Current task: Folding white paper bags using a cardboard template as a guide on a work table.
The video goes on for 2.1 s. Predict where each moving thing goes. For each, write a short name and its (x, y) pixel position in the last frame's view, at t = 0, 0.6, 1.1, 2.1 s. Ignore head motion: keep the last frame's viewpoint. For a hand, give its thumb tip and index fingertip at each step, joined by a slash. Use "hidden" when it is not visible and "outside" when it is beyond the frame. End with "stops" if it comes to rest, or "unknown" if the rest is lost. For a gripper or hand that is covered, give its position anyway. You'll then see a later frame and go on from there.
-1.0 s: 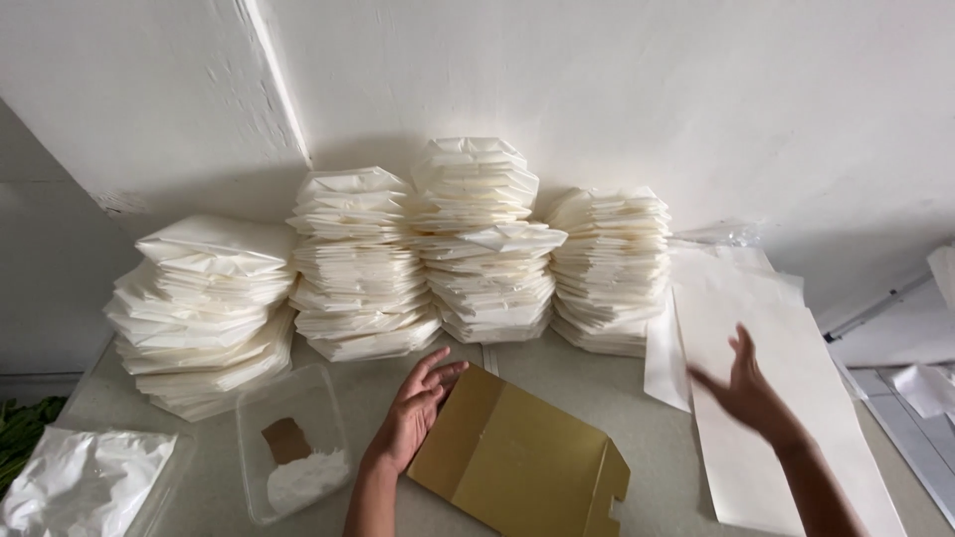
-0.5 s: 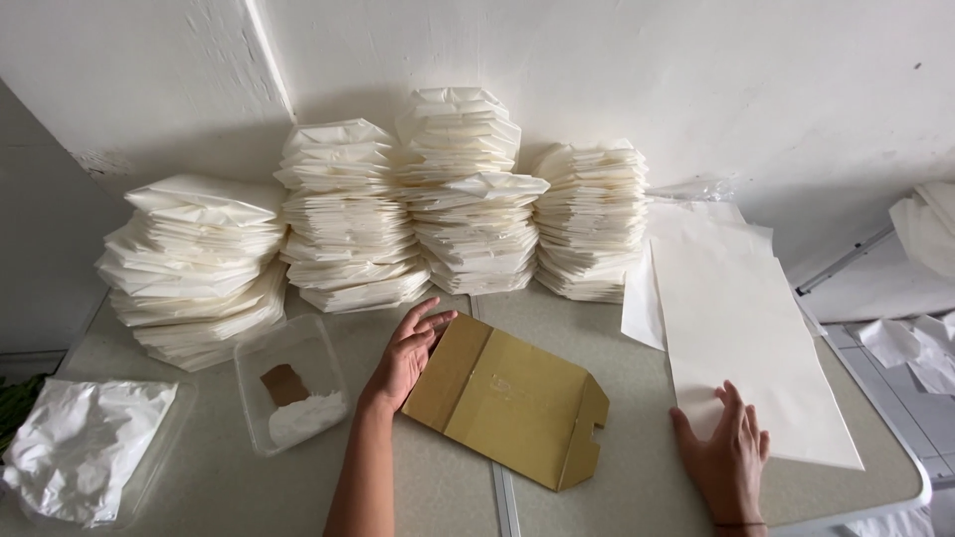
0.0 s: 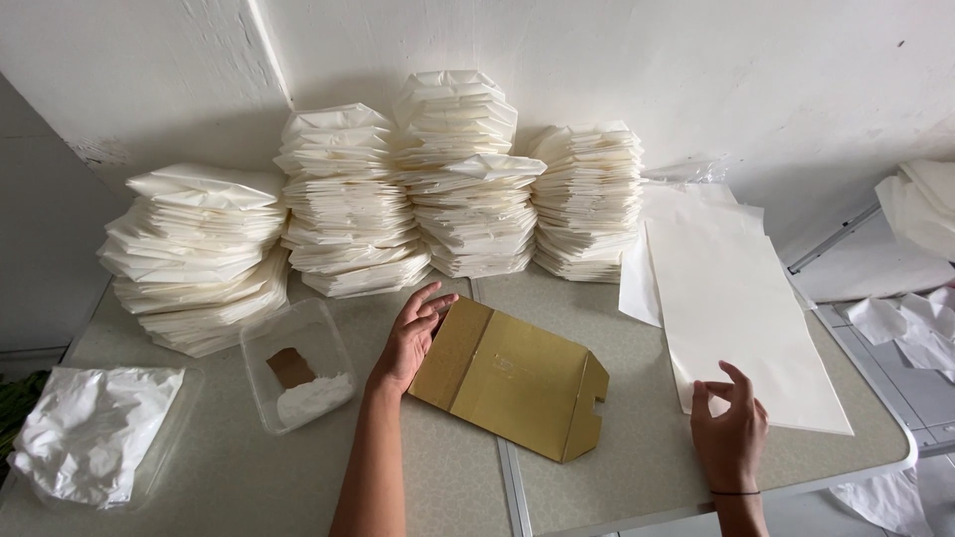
white paper sheet: (734, 321) (729, 324) (713, 355) (641, 378)
left hand: (436, 316)/(442, 285) (439, 317)/(441, 290) (453, 327)/(444, 292) (427, 314)/(413, 279)
right hand: (701, 387)/(722, 367) (711, 385)/(735, 375) (673, 409)/(693, 394) (600, 495)/(622, 437)

